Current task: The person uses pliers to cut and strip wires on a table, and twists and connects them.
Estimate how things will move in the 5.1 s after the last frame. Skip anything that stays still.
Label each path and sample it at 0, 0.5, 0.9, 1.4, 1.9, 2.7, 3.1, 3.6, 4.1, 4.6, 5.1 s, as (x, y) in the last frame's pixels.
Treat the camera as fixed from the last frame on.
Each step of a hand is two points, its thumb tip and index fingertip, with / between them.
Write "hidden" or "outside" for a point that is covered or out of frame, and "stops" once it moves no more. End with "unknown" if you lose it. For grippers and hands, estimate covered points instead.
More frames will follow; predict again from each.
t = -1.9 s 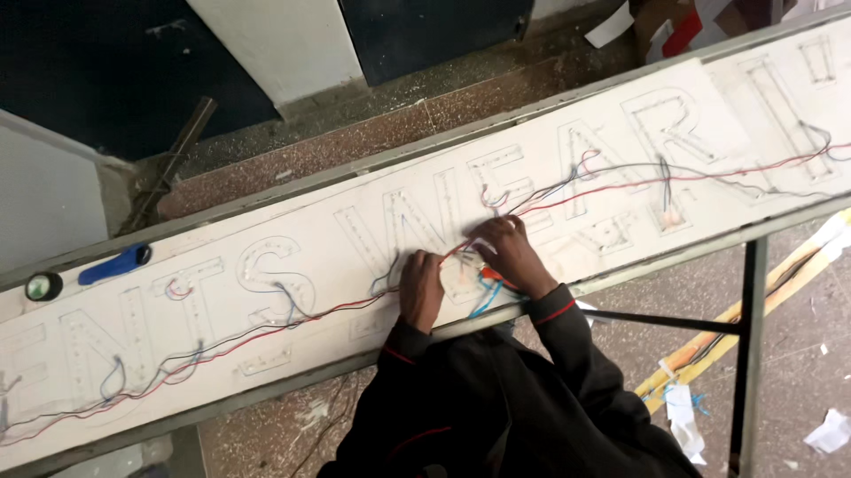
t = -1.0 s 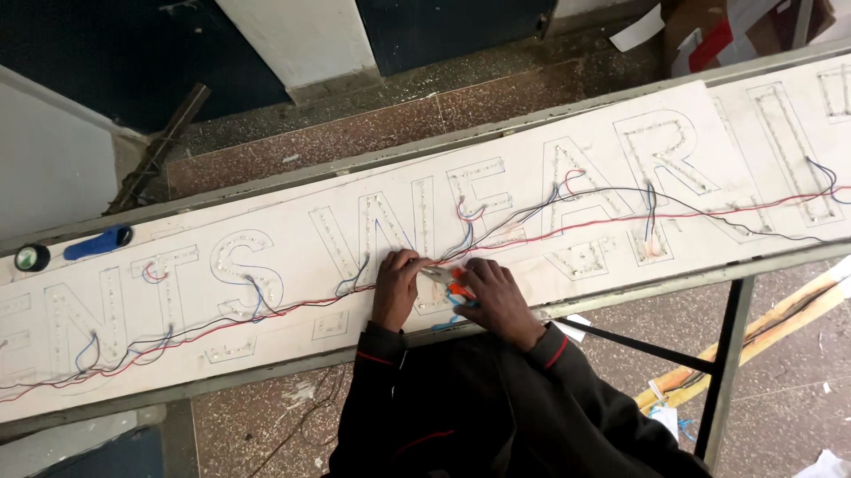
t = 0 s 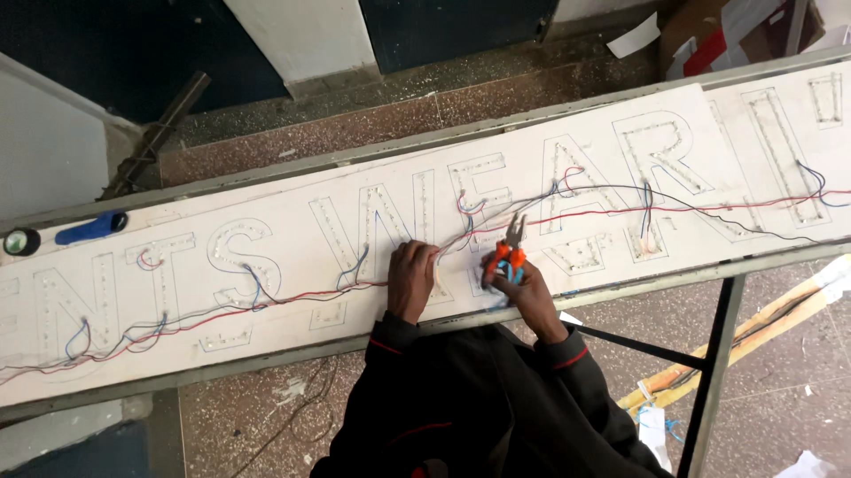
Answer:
orange-handled pliers: (509, 252) (506, 252) (519, 245) (524, 260) (508, 241) (506, 263) (492, 289) (468, 277) (485, 281) (493, 285) (480, 285)
long red and black wires: (436, 250) (447, 254) (464, 254) (464, 253) (454, 250) (428, 261) (443, 257) stops
left hand: (435, 254)/(437, 252) (450, 260)/(443, 262) (460, 262)/(461, 257) (456, 262)/(458, 259) (450, 266)/(446, 253) (419, 279)/(431, 271) (446, 266)/(440, 264) (442, 263)/(448, 260) (439, 259)/(451, 256) (440, 262)/(452, 264) (444, 258)/(443, 258)
right hand: (481, 277)/(485, 262) (493, 270)/(488, 254) (512, 265)/(506, 243) (526, 277)/(530, 266) (495, 269)/(500, 262) (489, 277)/(490, 264) (482, 307)/(490, 309) (454, 292)/(466, 297) (477, 301)/(490, 303) (481, 289)/(480, 297) (470, 304)/(469, 293)

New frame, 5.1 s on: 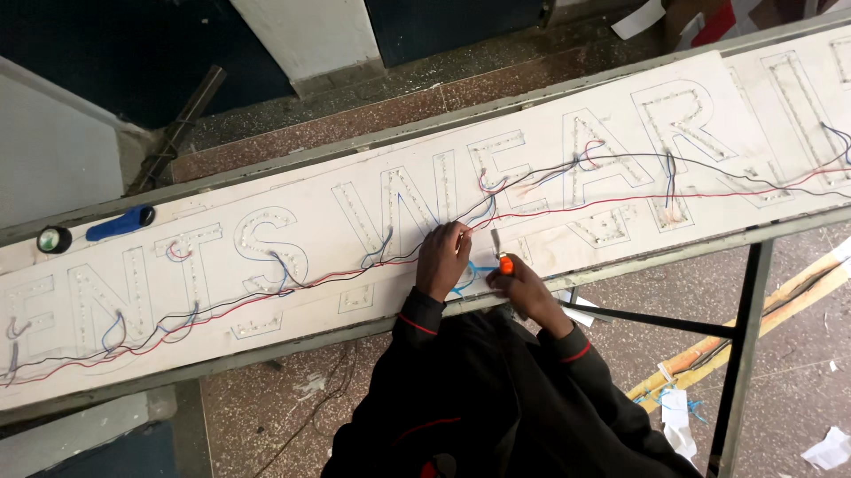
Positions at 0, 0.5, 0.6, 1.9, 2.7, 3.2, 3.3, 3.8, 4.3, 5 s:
orange-handled pliers: (504, 263) (499, 252) (498, 252) (487, 238) (487, 232) (491, 217) (491, 220) (512, 220) (522, 240) (487, 233)
long red and black wires: (468, 228) (474, 231) (474, 231) (465, 224) (466, 221) (464, 209) (464, 214) (468, 220) (474, 210) (468, 218)
left hand: (470, 234)/(468, 235) (476, 237)/(472, 244) (476, 238)/(473, 245) (432, 230)/(449, 211) (442, 226)/(447, 211) (443, 212)/(446, 201) (444, 216)/(447, 207) (435, 221)/(441, 211) (446, 221)/(444, 210) (455, 222)/(460, 219)
right hand: (496, 280)/(494, 271) (493, 269)/(495, 240) (492, 267)/(495, 237) (485, 254)/(495, 246) (477, 234)/(492, 229) (479, 215)/(495, 218) (479, 218)/(494, 221) (506, 230)/(517, 229) (523, 260)/(533, 266) (483, 242)/(493, 253)

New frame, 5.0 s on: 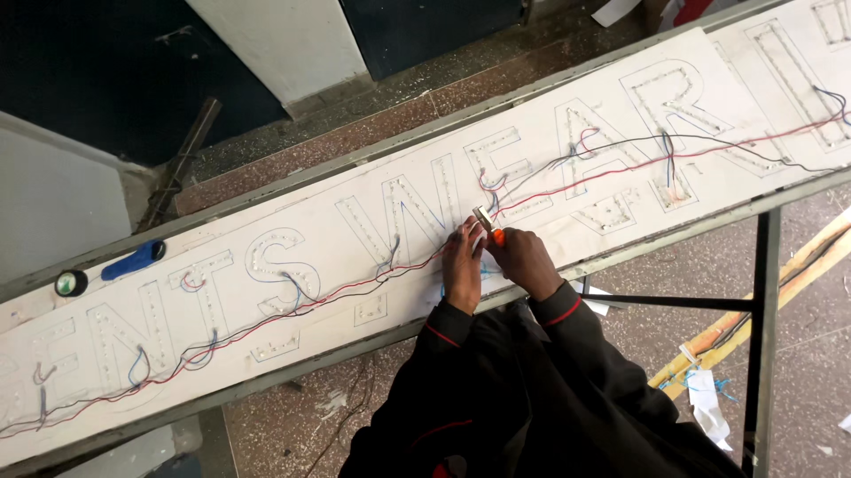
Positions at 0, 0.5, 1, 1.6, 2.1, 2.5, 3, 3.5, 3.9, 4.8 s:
orange-handled pliers: (495, 234) (494, 232) (490, 235) (497, 220) (516, 239) (549, 242) (580, 210) stops
long red and black wires: (475, 220) (475, 239) (476, 227) (467, 235) (459, 239) (475, 242) (479, 233) (483, 231) (475, 230) (476, 236)
left hand: (462, 226)/(467, 222) (493, 245)/(497, 257) (431, 232)/(447, 209) (444, 229)/(451, 213) (431, 226)/(447, 221) (484, 248)/(479, 240) (479, 230)/(483, 230) (486, 238)/(489, 234) (475, 234)/(479, 230) (476, 242)/(484, 234)
right hand: (492, 242)/(504, 253) (494, 246)/(511, 245) (483, 246)/(501, 245) (486, 228)/(501, 229) (503, 248)/(528, 252) (535, 249)/(559, 250) (535, 242)/(526, 234) (508, 240)/(495, 217) (496, 240)/(487, 232) (490, 250)/(483, 248)

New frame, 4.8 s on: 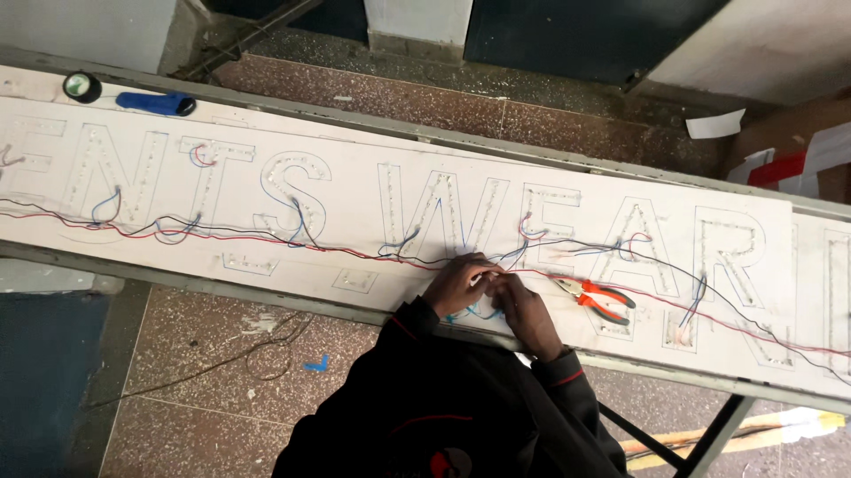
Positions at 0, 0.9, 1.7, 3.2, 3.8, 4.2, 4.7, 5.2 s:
long red and black wires: (495, 271) (503, 275) (508, 273) (514, 260) stops
left hand: (492, 276)/(503, 274) (502, 279)/(502, 278) (507, 276)/(501, 272) (504, 268)/(502, 267) stops
right hand: (500, 290)/(494, 284) (511, 290)/(503, 286) (512, 284)/(508, 280) (522, 261)/(520, 264) (517, 262)/(518, 264) (516, 263)/(518, 262) (511, 257)/(515, 257) (513, 255)/(513, 257)

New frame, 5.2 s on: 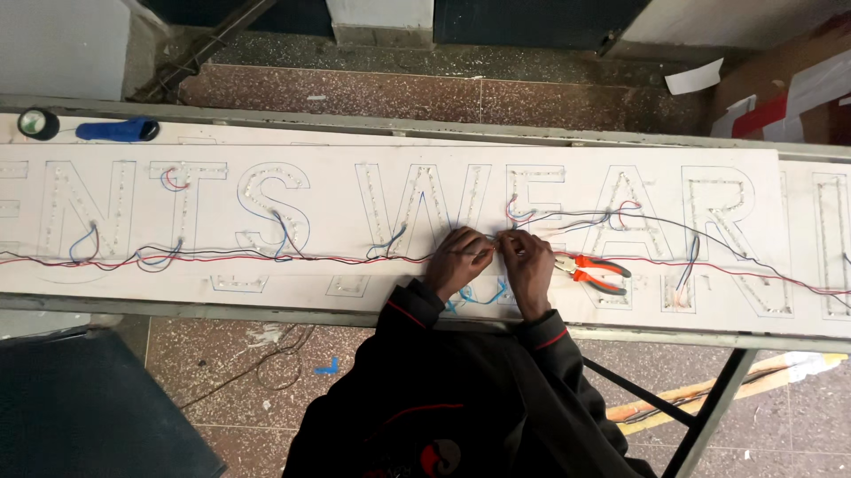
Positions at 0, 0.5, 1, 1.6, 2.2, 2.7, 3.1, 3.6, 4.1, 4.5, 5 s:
right hand: (500, 237)/(501, 239) (499, 240)/(501, 242) (504, 264)/(503, 252) (494, 256)/(500, 249) (494, 254)/(498, 257) (503, 245)/(505, 244) (505, 243)/(509, 242) (520, 249)/(517, 253) (504, 259)/(511, 238) (501, 255)/(495, 253) (504, 262)/(509, 252)

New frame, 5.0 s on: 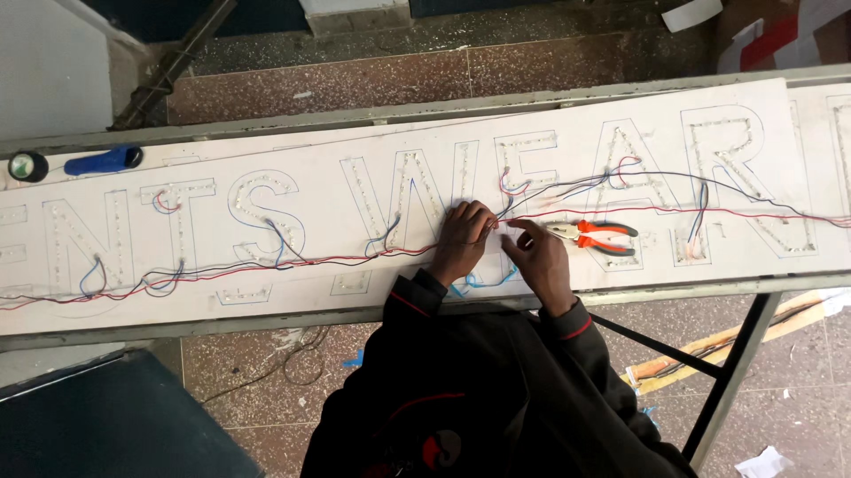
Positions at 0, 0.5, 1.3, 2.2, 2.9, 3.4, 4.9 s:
right hand: (505, 239)/(510, 228) (501, 234)/(499, 232) (503, 223)/(507, 227) (504, 247)/(507, 234) (497, 234)/(504, 234) (496, 241)/(499, 242) (504, 221)/(510, 225)

